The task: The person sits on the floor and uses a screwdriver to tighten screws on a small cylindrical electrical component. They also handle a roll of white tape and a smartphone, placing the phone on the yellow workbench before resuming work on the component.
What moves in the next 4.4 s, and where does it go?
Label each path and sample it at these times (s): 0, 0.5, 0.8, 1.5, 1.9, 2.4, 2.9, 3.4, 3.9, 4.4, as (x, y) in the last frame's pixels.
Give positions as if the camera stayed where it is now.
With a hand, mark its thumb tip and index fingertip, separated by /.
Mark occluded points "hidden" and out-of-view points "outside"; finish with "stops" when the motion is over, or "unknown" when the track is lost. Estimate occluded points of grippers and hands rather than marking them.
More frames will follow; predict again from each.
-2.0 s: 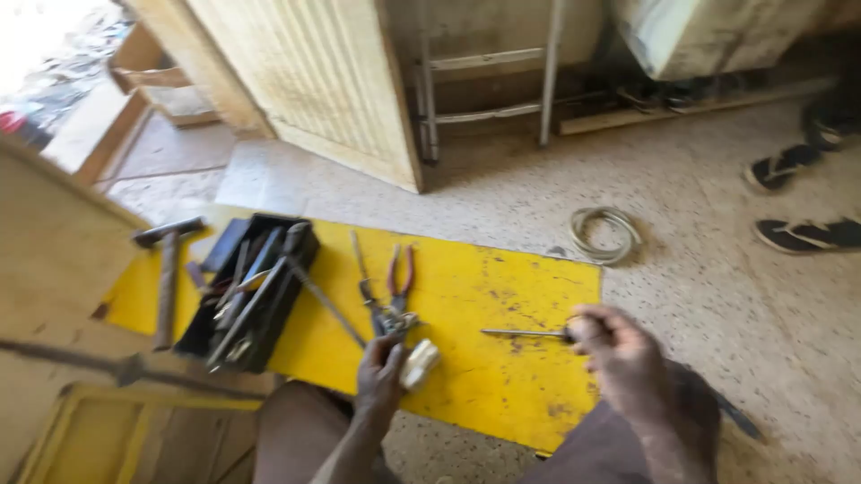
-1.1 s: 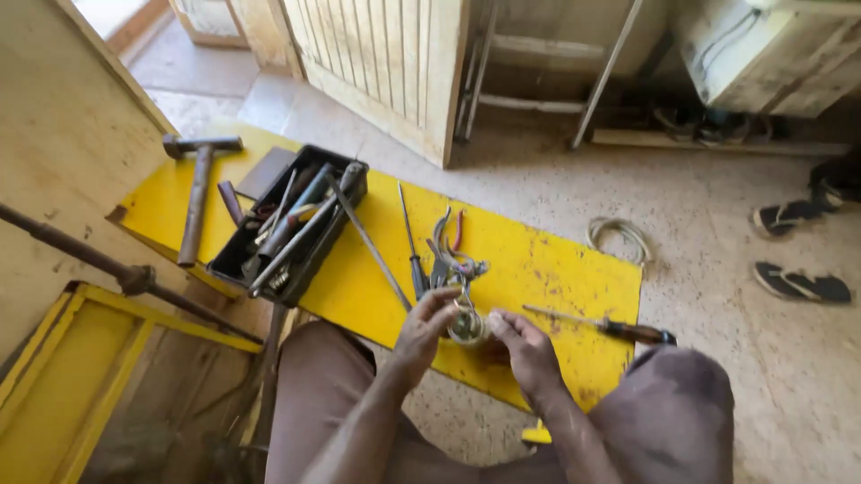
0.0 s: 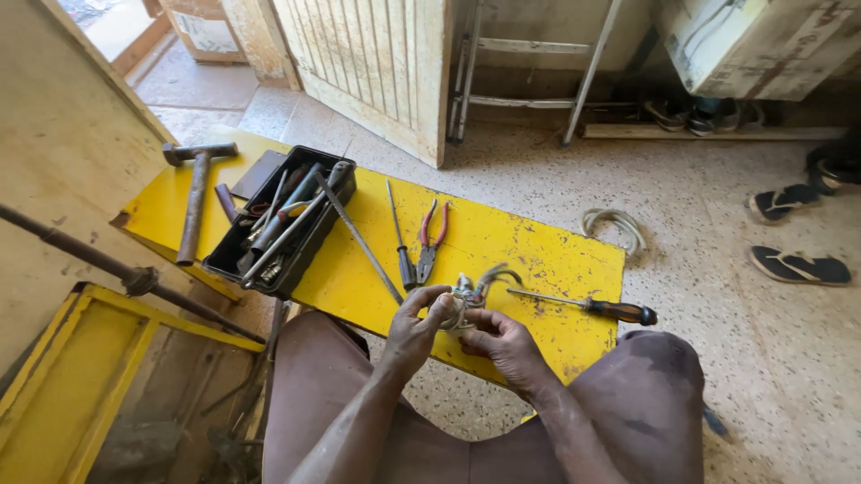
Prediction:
large screwdriver with black and orange handle: (592, 307) (592, 307) (592, 307) (592, 307) (592, 307) (583, 306) (587, 264) (567, 298) (581, 306) (589, 325)
silver cylindrical capacitor with wires: (455, 315) (457, 316) (461, 321) (473, 322) (461, 321) (468, 326) (465, 300) (469, 307) (475, 305) (479, 320)
left hand: (447, 295)/(450, 287) (453, 302)/(455, 297) (468, 309)/(464, 294) (477, 306)/(472, 293) (487, 338)/(470, 307) (472, 331)/(461, 315) (446, 291)/(449, 287) (452, 299)/(467, 293) (456, 320)/(470, 277) (484, 340)/(493, 303)
right hand: (461, 330)/(465, 313) (467, 324)/(461, 320) (470, 326)/(472, 328) (473, 324)/(474, 331) (553, 293)/(554, 292) (606, 317)/(613, 299) (594, 304)/(604, 288) (627, 305)/(623, 292) (652, 306)/(632, 301) (664, 307)/(648, 308)

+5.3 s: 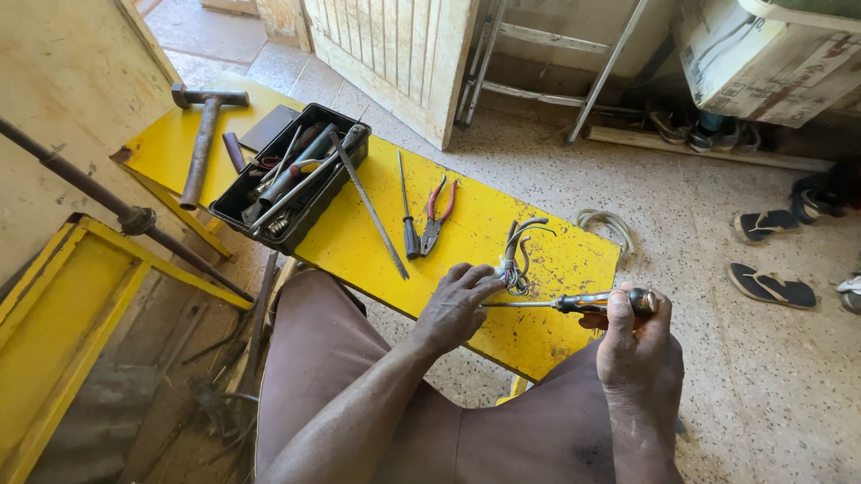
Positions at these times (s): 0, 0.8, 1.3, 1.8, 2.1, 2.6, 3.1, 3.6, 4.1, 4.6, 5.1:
large screwdriver with black and orange handle: (568, 304) (557, 286) (537, 267) (560, 290) (591, 287) (553, 291) (526, 273) (522, 274) (527, 278) (524, 276) (518, 279)
silver cylindrical capacitor with wires: (487, 290) (483, 291) (491, 288) (475, 289) (475, 276) (489, 279) (502, 282) (509, 285) (507, 289) (499, 287) (494, 290)
left hand: (480, 310)/(506, 285) (482, 314)/(505, 284) (484, 317)/(504, 286) (487, 315)/(490, 273) (468, 297)/(472, 260) (475, 303)/(469, 265) (488, 308)/(489, 288) (492, 308)/(498, 283) (464, 296)/(467, 280) (472, 278)/(476, 261) (460, 282)/(463, 270)
right hand: (623, 294)/(624, 293) (586, 274)/(614, 263) (543, 264)/(546, 241) (606, 269)/(615, 267) (647, 304)/(646, 311) (509, 326)/(520, 308) (489, 307)/(505, 287) (486, 309)/(497, 288) (490, 315)/(506, 296) (493, 310)/(512, 295) (494, 310)/(502, 295)

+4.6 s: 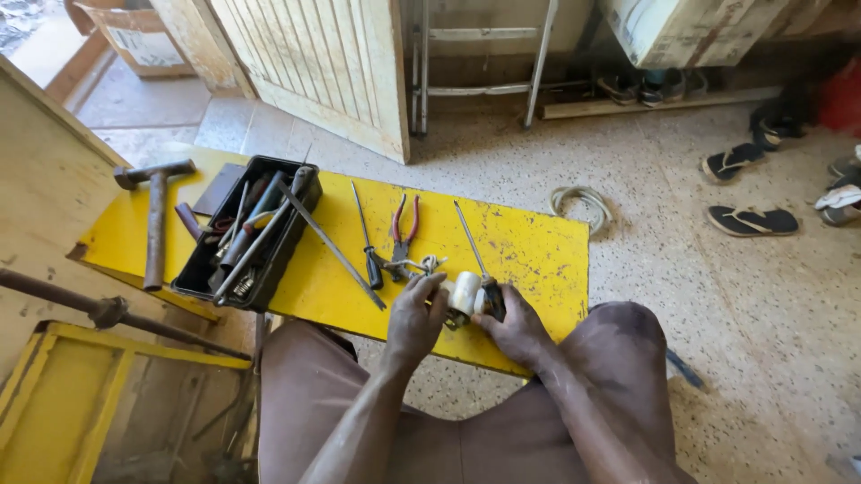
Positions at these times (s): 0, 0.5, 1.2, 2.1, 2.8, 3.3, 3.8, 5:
large screwdriver with black and orange handle: (486, 280) (485, 284) (506, 281) (482, 286) stops
white plastic ring clamp: (463, 296) (456, 300) (465, 310) (482, 277) (446, 277) (464, 295) (471, 290) (461, 308)
left hand: (444, 289)/(445, 272) (434, 296)/(435, 283) (435, 298)/(431, 304) (455, 292)/(451, 310) (410, 284)/(396, 291) (435, 297)/(421, 296) (451, 304)/(437, 275) (456, 301)/(459, 290)
right hand: (472, 316)/(489, 295) (473, 315)/(479, 298) (488, 285)/(490, 288) (485, 302)/(512, 261) (493, 304)/(501, 278) (483, 303)/(492, 270) (448, 323)/(463, 316) (495, 304)/(489, 305)

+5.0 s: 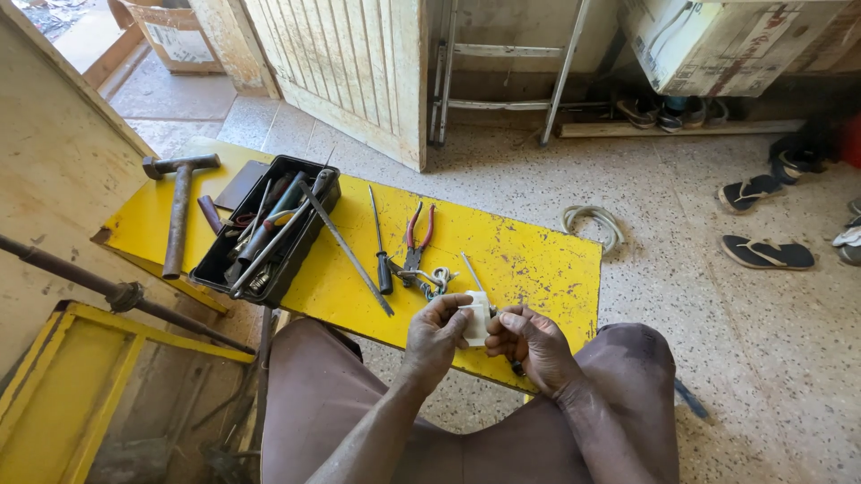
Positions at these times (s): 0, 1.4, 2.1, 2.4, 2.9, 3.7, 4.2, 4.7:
white plastic ring clamp: (472, 319) (480, 323) (478, 326) (481, 339) (486, 349) (483, 345) (504, 352) (502, 353)
left hand: (468, 311)/(471, 301) (452, 299)/(477, 306) (466, 312)/(464, 312) (474, 318)/(475, 318) (484, 330)/(482, 320) (485, 333)/(481, 321) (501, 338)/(493, 328) (485, 337)/(484, 328)
right hand: (506, 317)/(499, 317) (502, 313)/(509, 316) (503, 317)/(510, 322) (491, 332)/(494, 335) (495, 341)/(497, 343) (493, 339)/(497, 341) (503, 333)/(502, 332) (507, 328)/(508, 334)

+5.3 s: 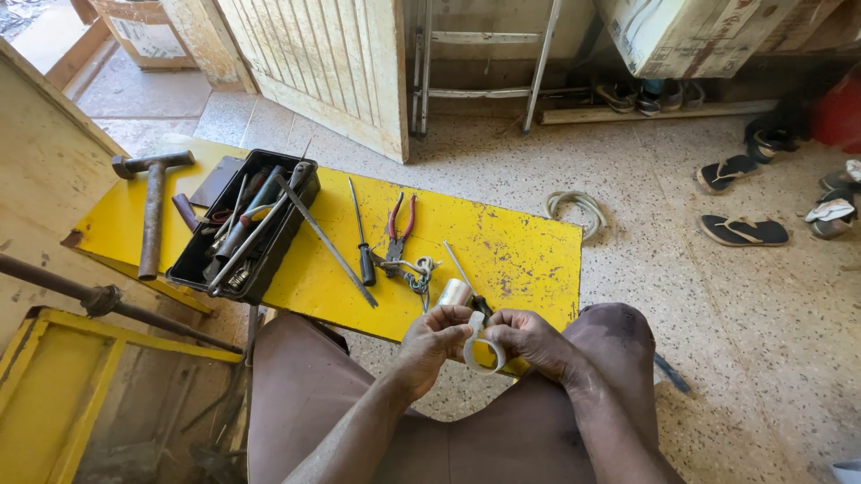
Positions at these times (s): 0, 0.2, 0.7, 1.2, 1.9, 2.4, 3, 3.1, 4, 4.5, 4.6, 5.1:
white plastic ring clamp: (483, 350) (485, 358) (478, 354) (472, 351) (473, 329) (464, 315) (462, 320) (465, 320) (464, 321) (465, 319) (464, 314) (462, 304)
left hand: (470, 328)/(469, 317) (475, 335)/(473, 322) (470, 331)/(472, 327) (471, 330)/(474, 321) (499, 363)/(478, 301) (483, 341)/(469, 296) (466, 328)/(464, 293) (469, 330)/(466, 293) (467, 329)/(469, 296) (479, 353)/(468, 290) (476, 345)/(473, 292) (460, 325)/(460, 284)
right hand: (485, 332)/(488, 337) (486, 344)/(488, 348) (483, 344)/(492, 346) (478, 345)/(485, 345) (485, 321)/(483, 329) (486, 315)/(486, 321) (484, 313)/(485, 322) (484, 311)/(485, 322) (478, 305)/(494, 319) (483, 308)/(488, 296) (484, 306)/(492, 295) (477, 317)/(490, 293)

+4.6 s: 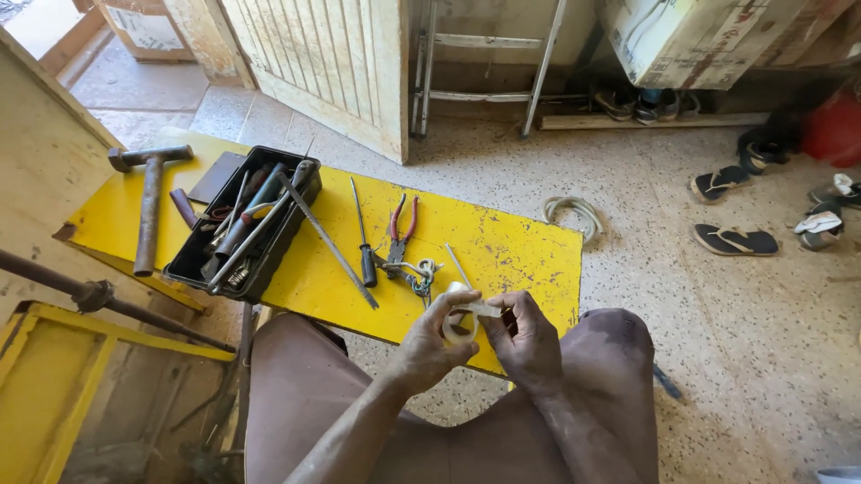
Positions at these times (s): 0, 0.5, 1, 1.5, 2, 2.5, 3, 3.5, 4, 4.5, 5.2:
silver cylindrical capacitor with wires: (456, 293) (456, 293) (456, 293) (456, 293) (456, 293) (456, 293) (450, 307) (450, 320) (436, 339) (432, 344) (444, 325)
white plastic ring clamp: (465, 320) (463, 309) (391, 268) (187, 239) (190, 257) stops
left hand: (476, 351)/(475, 298) (461, 331)/(462, 289) (411, 280)/(396, 258) (209, 250)/(172, 224) (197, 306)/(189, 280) (430, 331)/(438, 307) (429, 321)/(435, 314) (423, 309)/(434, 294) (432, 302)/(449, 318) (429, 306)/(422, 298) (435, 323)/(430, 308)
right hand: (485, 311)/(494, 301) (478, 322)/(491, 299) (501, 311)/(504, 295) (495, 312)/(495, 304) (499, 305)/(500, 299) (493, 320)/(499, 306) (467, 329)/(444, 293) (440, 341)/(445, 308) (431, 358)/(433, 319) (428, 356)/(430, 335) (435, 343)/(452, 312)

